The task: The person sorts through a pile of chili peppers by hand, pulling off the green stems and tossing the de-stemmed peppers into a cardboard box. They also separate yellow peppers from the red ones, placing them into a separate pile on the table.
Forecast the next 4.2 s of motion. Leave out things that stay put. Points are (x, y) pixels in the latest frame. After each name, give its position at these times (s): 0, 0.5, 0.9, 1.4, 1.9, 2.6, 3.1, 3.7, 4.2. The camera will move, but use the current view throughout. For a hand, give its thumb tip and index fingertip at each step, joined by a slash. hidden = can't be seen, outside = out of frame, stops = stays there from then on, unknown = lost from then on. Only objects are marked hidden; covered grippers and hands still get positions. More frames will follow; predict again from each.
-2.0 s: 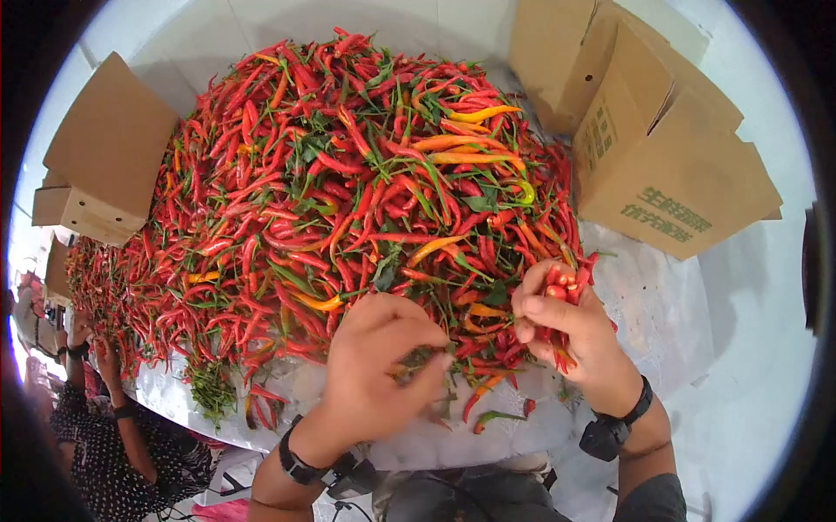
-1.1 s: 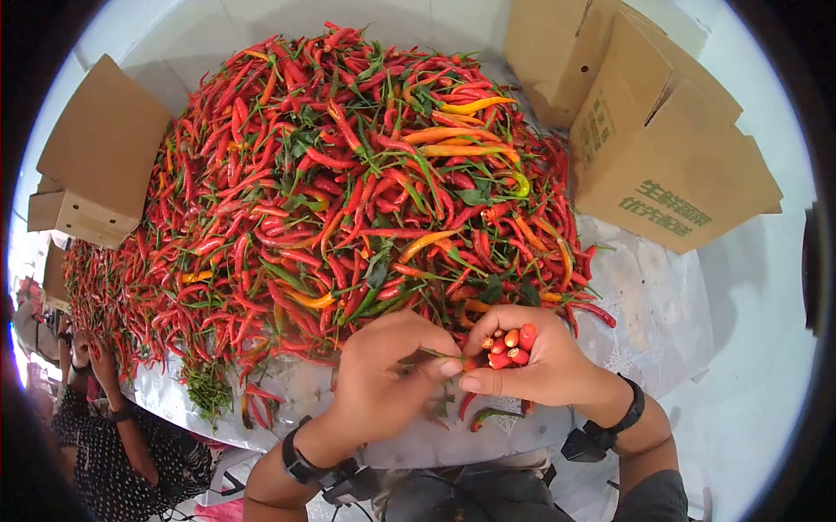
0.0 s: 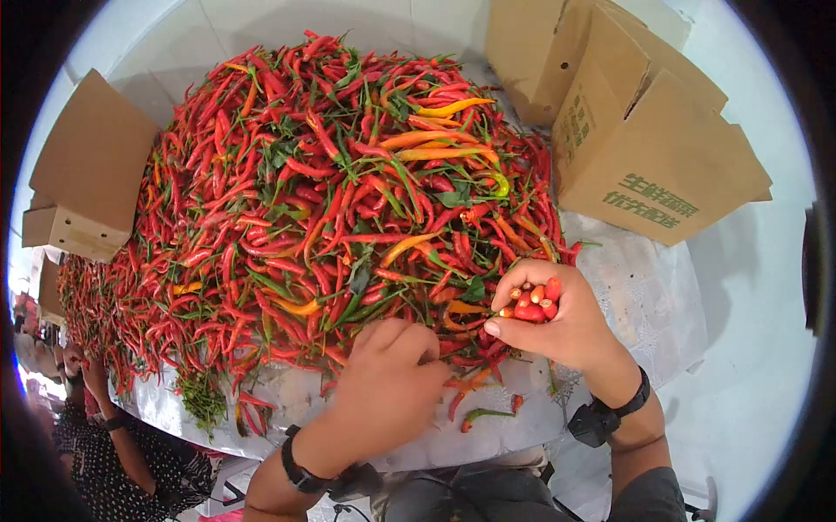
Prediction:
bunch of red chili peppers: (533, 303) (475, 379) (489, 370) (486, 375) (501, 353) (507, 374) hidden hidden hidden
left hand: (442, 391)/(444, 375) (431, 379)/(431, 364) (434, 368)/(435, 348) (424, 361)/(423, 343) (432, 365)/(425, 349) (438, 400)/(428, 396) (441, 397)/(448, 382) (439, 402)/(440, 385) (421, 358)/(417, 346)
right hand: (491, 328)/(501, 309) (476, 376)/(469, 359) (473, 373)/(474, 354) (478, 378)/(478, 361) (461, 378)/(461, 352) (467, 401)/(457, 378) unknown

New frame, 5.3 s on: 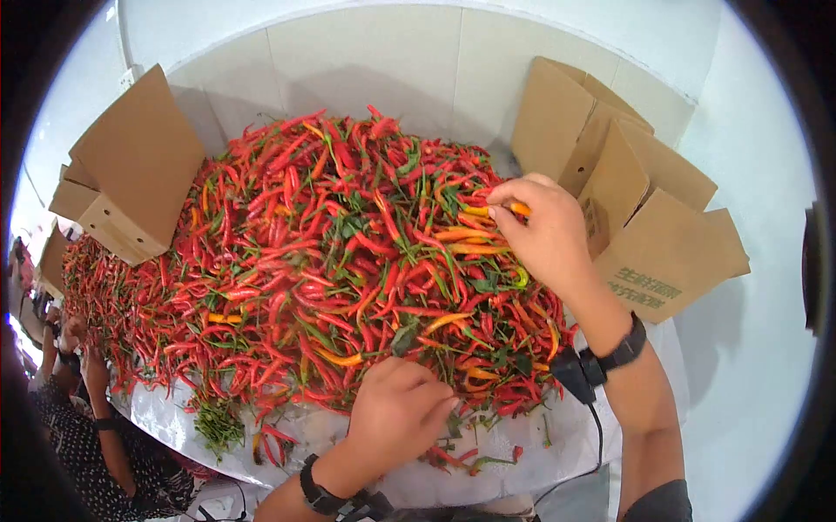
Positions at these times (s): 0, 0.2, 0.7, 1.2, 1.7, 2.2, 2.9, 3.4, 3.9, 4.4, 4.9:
bright yellow chili pepper: (503, 209) (483, 212) (467, 392) (462, 404) (553, 264) (541, 324) (485, 382) (488, 379) (499, 354) (522, 334) (488, 376)
long orange chili pepper: (481, 249) (481, 249) (481, 249) (481, 249) (504, 289) (527, 329) (478, 394) (477, 391) (504, 364) hidden hidden
curved yellow chili pepper: (341, 359) (341, 359) (341, 359) (341, 359) (341, 359) (341, 359) (341, 359) (341, 359) (341, 359) (354, 361) (447, 394)
left hand: (450, 403)/(447, 396) (450, 404)/(446, 397) (445, 393)/(430, 377) (452, 414)/(439, 406) (471, 429)/(466, 419) (461, 400)/(441, 375) (452, 402)/(440, 390) (452, 403)/(438, 395) (454, 412)/(441, 404) (362, 372)/(351, 356) (442, 392)/(441, 370)
right hand: (495, 214)/(499, 205) (476, 219)/(480, 207) (448, 397)/(453, 378) (459, 415)/(459, 395) (532, 264)/(537, 256) (513, 333)/(511, 315) (455, 404)/(445, 377) (451, 400)/(458, 382) (477, 366)/(475, 364) (523, 343)/(514, 339) (456, 402)/(459, 374)

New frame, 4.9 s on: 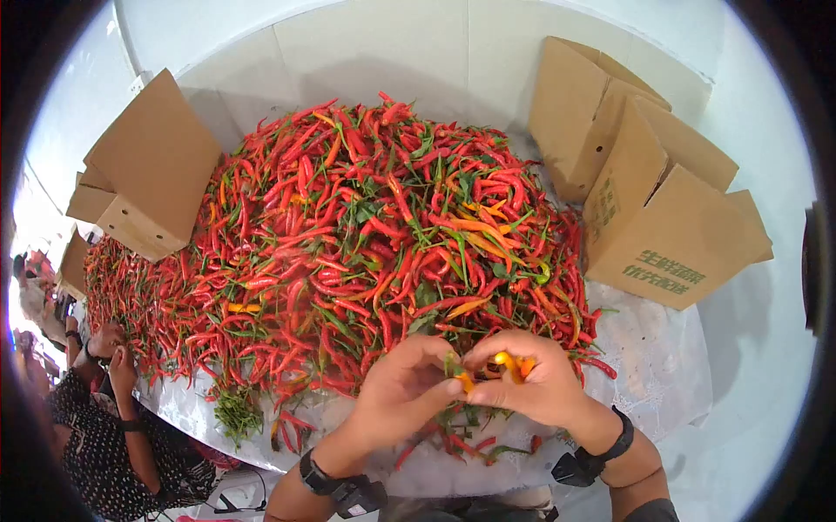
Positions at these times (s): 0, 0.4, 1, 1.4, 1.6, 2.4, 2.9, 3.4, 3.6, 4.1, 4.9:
bright yellow chili pepper: (506, 361) (488, 381) (490, 391) (547, 326) (575, 283) (539, 343) (509, 385) (503, 406) (522, 359) (540, 261) (517, 373)
curved yellow chili pepper: (462, 380) (473, 382) (469, 391) (515, 367) (565, 331) hidden hidden hidden hidden hidden hidden
greenish-yellow chili pepper: hidden hidden hidden hidden hidden (441, 394) (475, 380) (469, 407) (491, 357) (520, 246) (496, 374)
orange chili pepper: (477, 227) (477, 227) (477, 227) (477, 227) (477, 227) (477, 227) (477, 227) (477, 227) (477, 227) (477, 227) (467, 371)
left hand: (456, 378)/(455, 355) (459, 386)/(447, 375) (454, 381)/(458, 389) (435, 384)/(439, 388) (466, 408)/(465, 398) (435, 410)/(431, 389) (459, 387)/(458, 368) (458, 410)/(453, 408) (468, 409)/(463, 402) (465, 393)/(456, 387) (449, 377)/(439, 347)
right hand: (469, 388)/(474, 359) (471, 394)/(473, 371) (463, 408)/(467, 382) (522, 332)/(520, 324) (577, 277)/(560, 289) (509, 349)/(513, 328) (475, 398)/(481, 371) (475, 425)/(473, 405) (490, 381)/(488, 363) (518, 256)/(522, 235) (483, 379)/(477, 360)

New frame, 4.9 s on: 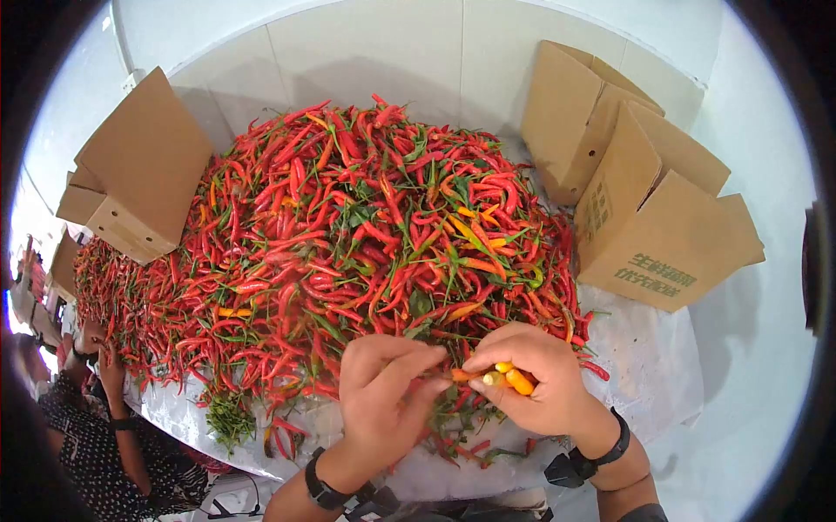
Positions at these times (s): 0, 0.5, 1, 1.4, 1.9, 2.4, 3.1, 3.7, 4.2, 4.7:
bright yellow chili pepper: (513, 377) (493, 390) (523, 362) (536, 327) (500, 300) (493, 400) (506, 396) (476, 237) (543, 342) (530, 375)
greenish-yellow chili pepper: (492, 378) (471, 391) (504, 365) (522, 323) hidden hidden hidden hidden hidden hidden
orange chili pepper: (464, 376) (475, 373) (485, 371) (504, 321) hidden hidden hidden hidden hidden hidden
red-orange chili pepper: (481, 265) (481, 265) (481, 265) (481, 265) (462, 310) (471, 391) (476, 401) hidden hidden hidden
slender yellow chili pepper: (469, 235) (469, 235) (469, 235) (469, 235) (469, 235) (469, 235) (469, 235) (459, 226) (521, 321) (511, 369)
left hand: (445, 383)/(436, 352) (450, 387)/(440, 375) (446, 386)/(437, 379) (460, 395)/(458, 389) (443, 377)/(427, 358) (463, 397)/(448, 379) (451, 402)/(446, 400) (461, 408)/(456, 401) (464, 388)/(451, 366) (466, 395)/(458, 383)
right hand: (480, 384)/(473, 365) (467, 401)/(463, 375) (478, 391)/(484, 362) (493, 343)/(496, 320) (486, 307)/(486, 281) (471, 403)/(474, 382) (464, 424)/(467, 398) (480, 247)/(484, 235) (500, 351)/(506, 341) (482, 387)/(485, 368)

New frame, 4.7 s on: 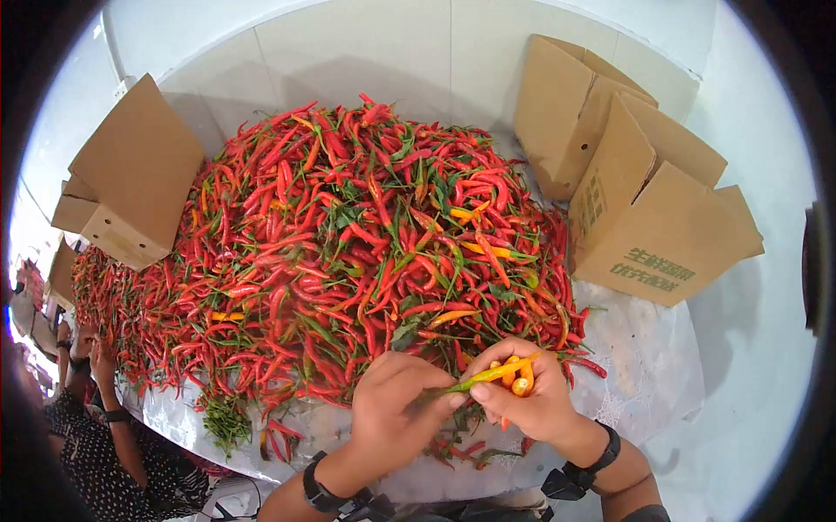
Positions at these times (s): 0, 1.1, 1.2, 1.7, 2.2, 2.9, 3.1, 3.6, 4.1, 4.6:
bright yellow chili pepper: (521, 376) (511, 404) (523, 385) (557, 260) (544, 365) (492, 392) (497, 390) (500, 405) (473, 197) (510, 191)
slender yellow chili pepper: (498, 372) (491, 409) (503, 388) hidden hidden hidden hidden hidden hidden hidden
yellow-orange chili pepper: (487, 249) (487, 249) (487, 249) (493, 250) (476, 368) (463, 397) (460, 396) (467, 419) hidden hidden
short yellow chili pepper: (462, 213) (462, 213) (462, 213) (462, 213) (462, 213) (462, 213) (462, 213) (462, 213) (454, 185) (486, 185)
left hand: (456, 397)/(448, 384) (453, 405)/(445, 401) (457, 413)/(450, 408) (459, 410)/(458, 390) (454, 399)/(443, 384) (442, 409)/(437, 387) (445, 413)/(437, 395) (452, 429)/(448, 420) (460, 412)/(454, 397) (448, 403)/(439, 391)
right hand: (472, 389)/(474, 370) (465, 401)/(474, 387) (474, 394)/(486, 380) (522, 258)/(532, 250) (496, 372)/(505, 355) (453, 426)/(456, 396) (459, 425)/(458, 395) (464, 443)/(461, 415) (465, 210)/(473, 193) (475, 210)/(481, 193)

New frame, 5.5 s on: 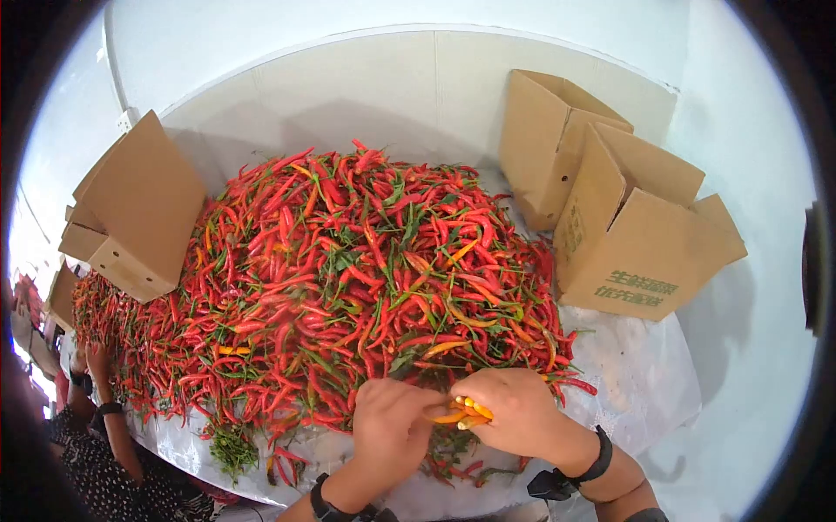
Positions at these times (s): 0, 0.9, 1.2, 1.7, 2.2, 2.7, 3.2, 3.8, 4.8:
bright yellow chili pepper: (475, 410) (501, 278) (462, 245) (533, 328) (505, 404) (488, 441) (600, 341) (627, 336) (594, 349)
thin orange chili pepper: (462, 252) (462, 252) (451, 258) (488, 322) (462, 400) (451, 436) hidden hidden hidden
left hand: (428, 413)/(435, 404) (454, 442)/(451, 435) (448, 433)/(448, 424) (438, 411)/(416, 389) (435, 409)/(429, 400) (448, 445)/(432, 429) (433, 420)/(416, 415) (445, 425)/(438, 416) (446, 424)/(440, 401)
right hand: (466, 419)/(457, 396) (483, 299)/(483, 276) (473, 250)/(461, 240) (514, 341)/(513, 315) (487, 415)/(479, 394) (468, 450)/(455, 422) (576, 355)/(578, 334) (612, 341)/(628, 314) (497, 403)/(494, 395)

